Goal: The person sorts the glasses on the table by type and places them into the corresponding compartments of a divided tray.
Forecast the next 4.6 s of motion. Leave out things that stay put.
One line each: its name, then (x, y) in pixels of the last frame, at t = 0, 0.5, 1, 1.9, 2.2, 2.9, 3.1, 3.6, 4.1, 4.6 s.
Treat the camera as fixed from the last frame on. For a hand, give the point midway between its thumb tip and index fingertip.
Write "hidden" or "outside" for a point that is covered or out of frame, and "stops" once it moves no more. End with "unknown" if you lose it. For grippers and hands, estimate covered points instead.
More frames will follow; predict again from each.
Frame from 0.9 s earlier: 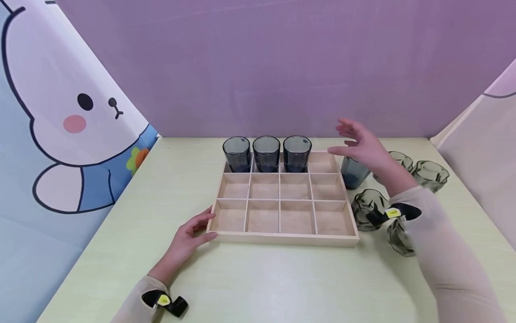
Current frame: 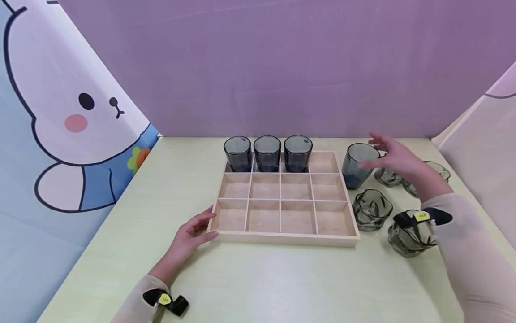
tall blue-gray glass: (359, 166) (359, 166) (359, 166) (362, 157) (362, 151) (351, 145) (346, 145) (335, 146) (330, 149) (328, 152)
right hand: (364, 146) (361, 154) (360, 155) (363, 143) (364, 138) (355, 129) (347, 130) (336, 133) (329, 138) (327, 143)

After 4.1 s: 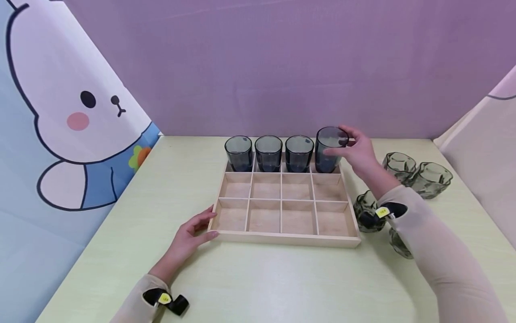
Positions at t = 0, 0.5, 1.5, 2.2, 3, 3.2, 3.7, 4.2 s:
short faceted gray-green glass: (399, 244) (399, 244) (399, 244) (399, 244) (399, 244) (399, 244) (399, 244) (411, 226)
right hand: (331, 138) (329, 144) (330, 146) (357, 147) (391, 189) (400, 200) (424, 224) (423, 228)

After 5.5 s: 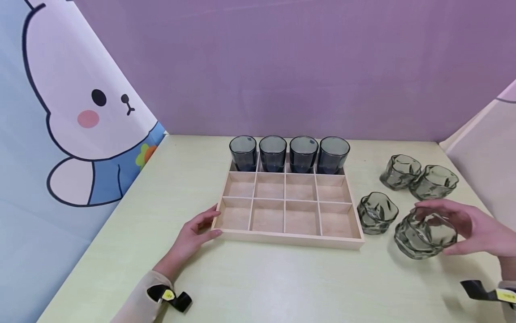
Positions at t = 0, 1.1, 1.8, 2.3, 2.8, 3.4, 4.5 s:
short faceted gray-green glass: (425, 233) (371, 214) (325, 195) (301, 190) (278, 186) (259, 181) (239, 181)
right hand: (430, 228) (373, 209) (325, 188) (300, 182) (275, 178) (254, 173) (235, 177)

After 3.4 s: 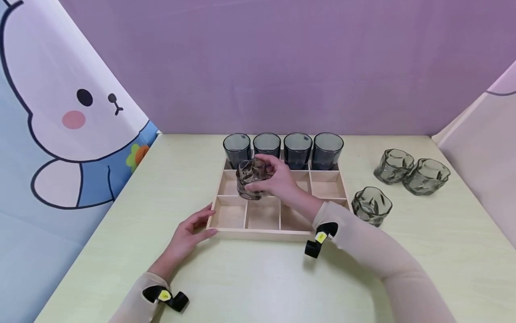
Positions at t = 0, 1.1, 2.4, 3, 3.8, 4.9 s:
short faceted gray-green glass: (253, 179) (233, 180) stops
right hand: (249, 171) (229, 176) (233, 175) (255, 171) (289, 178) (352, 183)

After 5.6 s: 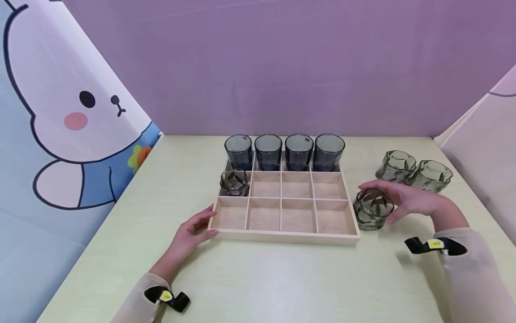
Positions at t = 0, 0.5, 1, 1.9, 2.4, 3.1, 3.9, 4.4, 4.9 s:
short faceted gray-green glass: (373, 209) (373, 209) (372, 207) (370, 192) (367, 185) (347, 184) (311, 185) (291, 185) (273, 180)
right hand: (372, 204) (373, 204) (370, 202) (370, 186) (367, 179) (344, 177) (309, 178) (288, 178) (270, 173)

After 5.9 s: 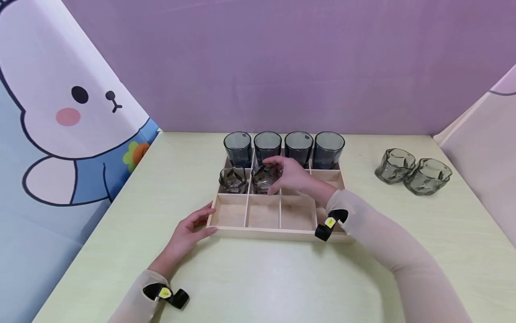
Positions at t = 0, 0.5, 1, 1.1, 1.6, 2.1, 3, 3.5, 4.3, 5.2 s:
right hand: (263, 178) (263, 178) (266, 175) (270, 174) (295, 172) (325, 171) (392, 152) (424, 150) (434, 160) (429, 167)

